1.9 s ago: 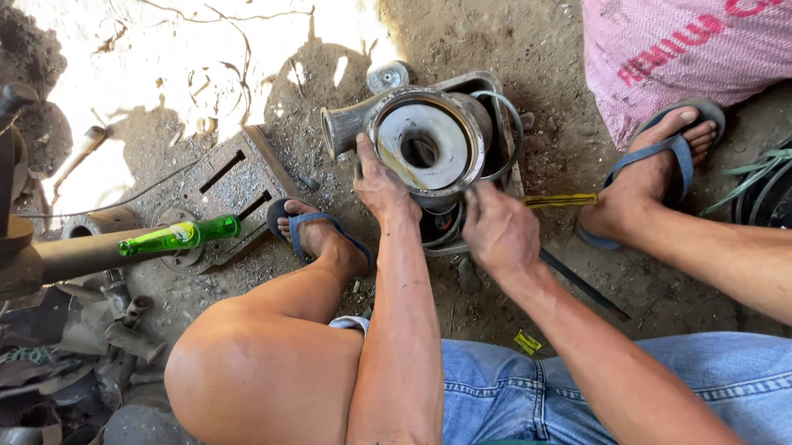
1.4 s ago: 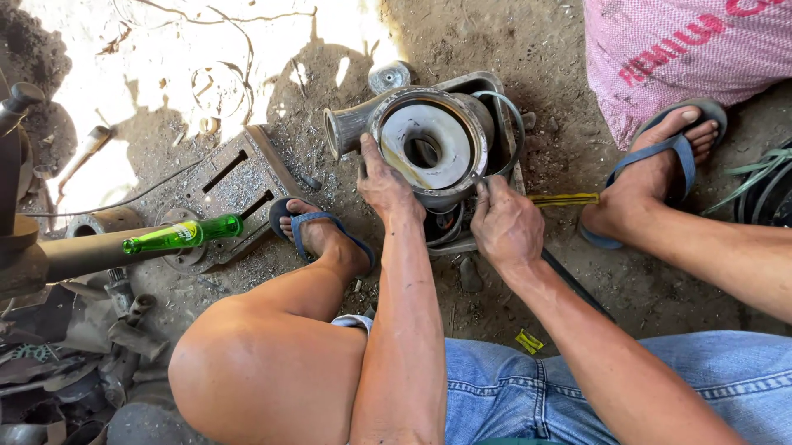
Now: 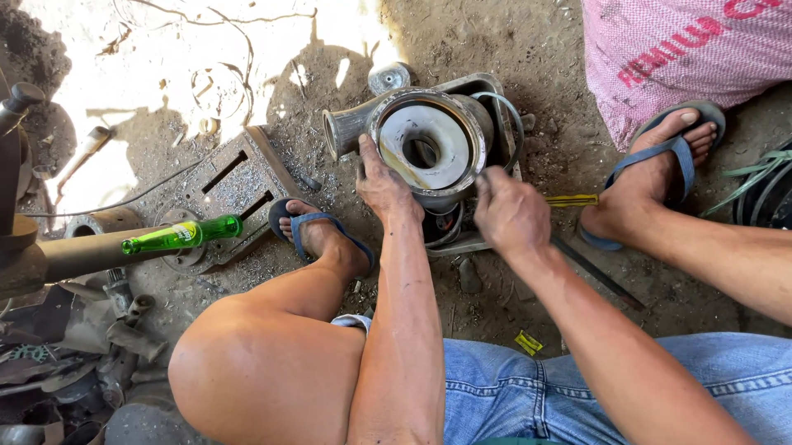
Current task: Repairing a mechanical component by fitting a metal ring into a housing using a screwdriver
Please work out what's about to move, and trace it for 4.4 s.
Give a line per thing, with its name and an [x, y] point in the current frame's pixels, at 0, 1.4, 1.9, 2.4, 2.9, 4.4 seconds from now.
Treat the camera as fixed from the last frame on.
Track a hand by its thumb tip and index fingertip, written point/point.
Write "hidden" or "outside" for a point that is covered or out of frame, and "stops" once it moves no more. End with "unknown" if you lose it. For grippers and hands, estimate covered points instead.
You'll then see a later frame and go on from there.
left hand: [371, 124]/[376, 137] [368, 125]/[369, 138] [371, 127]/[377, 142] [369, 122]/[374, 139] [363, 127]/[373, 144] [399, 133]/[392, 158]
right hand: [485, 183]/[483, 190] [476, 195]/[477, 206] [488, 190]/[490, 195] [476, 198]/[475, 199] [485, 189]/[485, 198] [499, 170]/[498, 174]

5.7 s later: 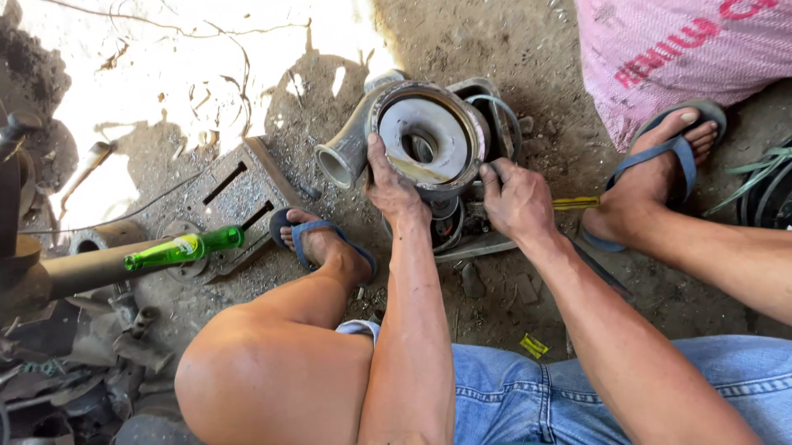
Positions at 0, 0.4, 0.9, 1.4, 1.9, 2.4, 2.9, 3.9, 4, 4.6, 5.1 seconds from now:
long dark flat metal file: [579, 252] [569, 248] [576, 240] [561, 256] [565, 255] [563, 255] [566, 252] [558, 264] [558, 261] [560, 261] [547, 265]
left hand: [378, 133]/[378, 141] [379, 139]/[370, 138] [362, 124]/[383, 143] [385, 151]/[368, 146] [367, 131]/[379, 134] [377, 145]/[372, 142] [377, 154]/[361, 142] [378, 155]/[363, 149] [377, 157]/[363, 152] [369, 147]/[370, 149] [371, 150]/[370, 144]
right hand: [485, 168]/[489, 180] [482, 178]/[482, 190] [483, 175]/[491, 192] [464, 189]/[470, 206] [468, 189]/[473, 203] [475, 183]/[483, 200] [468, 186]/[476, 203] [469, 194]/[473, 206] [461, 201]/[472, 213] [467, 193]/[474, 209] [452, 204]/[459, 212]

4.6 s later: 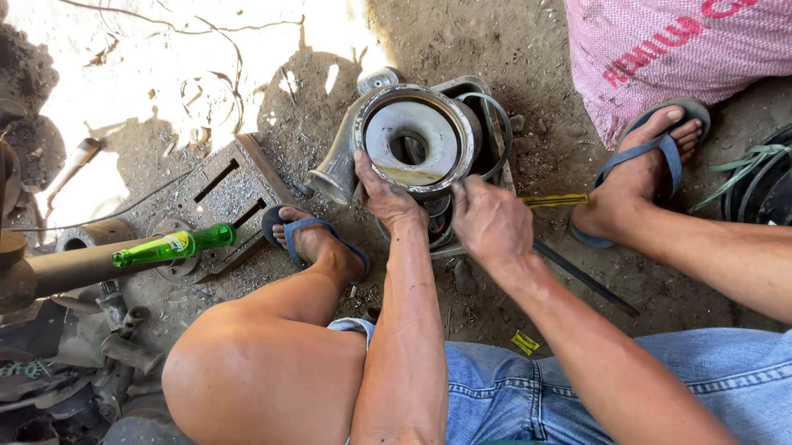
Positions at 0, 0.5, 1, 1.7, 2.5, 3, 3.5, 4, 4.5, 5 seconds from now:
silver turbo compressor housing: [406, 143] [408, 142] [410, 142] [409, 142] [388, 147] [396, 146] stops
long dark flat metal file: [551, 255] [538, 259] [540, 264] [547, 263] [558, 273] [564, 279] [578, 271] [589, 259] [601, 253] [593, 245]
left hand: [362, 141]/[363, 143] [364, 144]/[363, 139] [367, 145]/[369, 142] [370, 156]/[360, 149] [374, 139]/[373, 152] [394, 180]/[391, 158] [396, 181]/[390, 161] [385, 166]/[386, 158] [384, 161]/[387, 162] [388, 173]/[387, 157]
right hand: [460, 188]/[466, 204] [445, 198]/[451, 207] [454, 187]/[459, 202] [457, 192]/[463, 209] [475, 169]/[474, 162] [445, 194]/[448, 198] [459, 176]/[461, 188] [467, 182]/[470, 193] [464, 165]/[470, 174] [462, 174]/[464, 183]

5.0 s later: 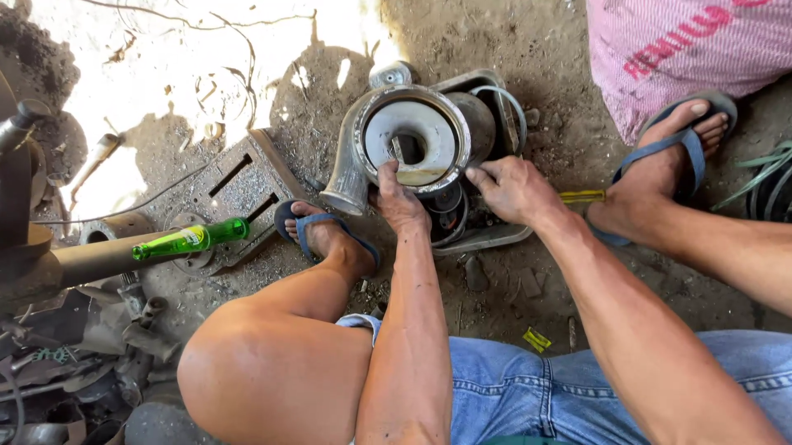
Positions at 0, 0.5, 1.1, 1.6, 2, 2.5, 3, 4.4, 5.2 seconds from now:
long dark flat metal file: [606, 246] [606, 253] [604, 254] [610, 260] [616, 264] [618, 267] [610, 254] [607, 241] [602, 218]
right hand: [473, 174]/[474, 183] [470, 182]/[473, 193] [471, 181]/[478, 198] [467, 185]/[470, 195] [475, 169]/[475, 185] [470, 174]/[472, 188] [476, 174]/[478, 195] [473, 166]/[482, 173] [475, 151]/[477, 166]

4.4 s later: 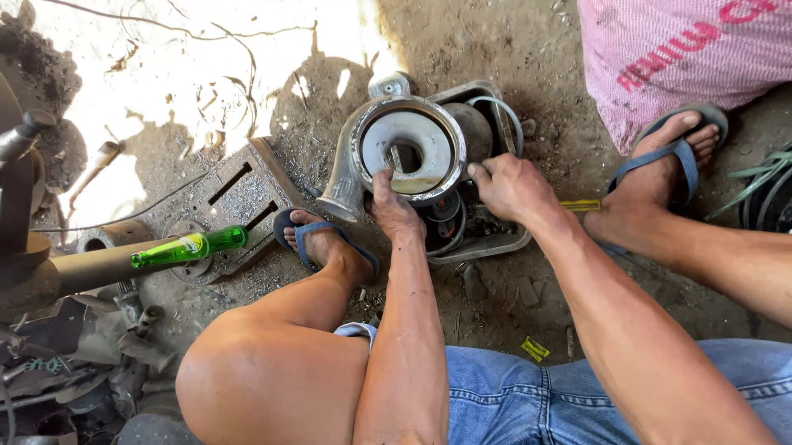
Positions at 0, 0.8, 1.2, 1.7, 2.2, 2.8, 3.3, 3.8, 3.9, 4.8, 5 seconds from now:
long dark flat metal file: [604, 247] [599, 224] [603, 215] [600, 236] hidden hidden hidden [588, 302] hidden hidden hidden
left hand: [390, 169]/[395, 164] [388, 170]/[395, 162] [387, 176]/[391, 161] [388, 177]/[392, 162] [386, 166]/[395, 173] [402, 189]/[399, 172] [408, 191]/[401, 174] stops
right hand: [472, 172]/[480, 179] [474, 156]/[475, 171] [473, 162]/[480, 168] [463, 184]/[471, 186] [457, 189]/[463, 194] [454, 200]/[458, 221] [454, 206]/[460, 215] [450, 206]/[461, 211] [461, 194]/[467, 205] [459, 200]/[463, 211] [462, 194]/[467, 208]

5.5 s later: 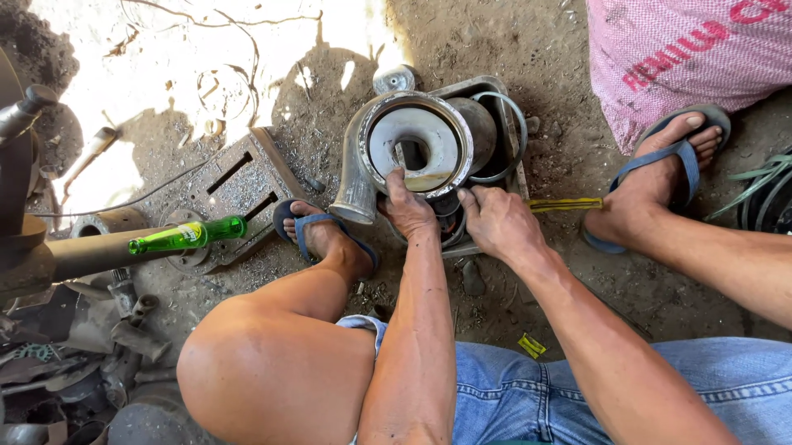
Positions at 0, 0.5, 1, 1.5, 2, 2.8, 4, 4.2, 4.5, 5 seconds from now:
long dark flat metal file: [596, 299] [590, 290] hidden hidden hidden hidden hidden hidden hidden [496, 267]
left hand: [409, 185]/[403, 169] [409, 187]/[403, 170] [409, 185]/[403, 168] [408, 184]/[402, 168] [409, 183]/[403, 168] [414, 189]/[407, 170] [406, 185]/[402, 170] [410, 189]/[404, 171] [406, 178]/[402, 167] [437, 211]/[407, 205]
right hand: [464, 191]/[468, 204] [460, 196]/[464, 207] [464, 192]/[468, 209] [466, 192]/[469, 204] [464, 195]/[467, 203] [466, 189]/[471, 204] [465, 192]/[470, 207] [469, 190]/[469, 205] [479, 162]/[486, 176] [465, 167]/[474, 185]

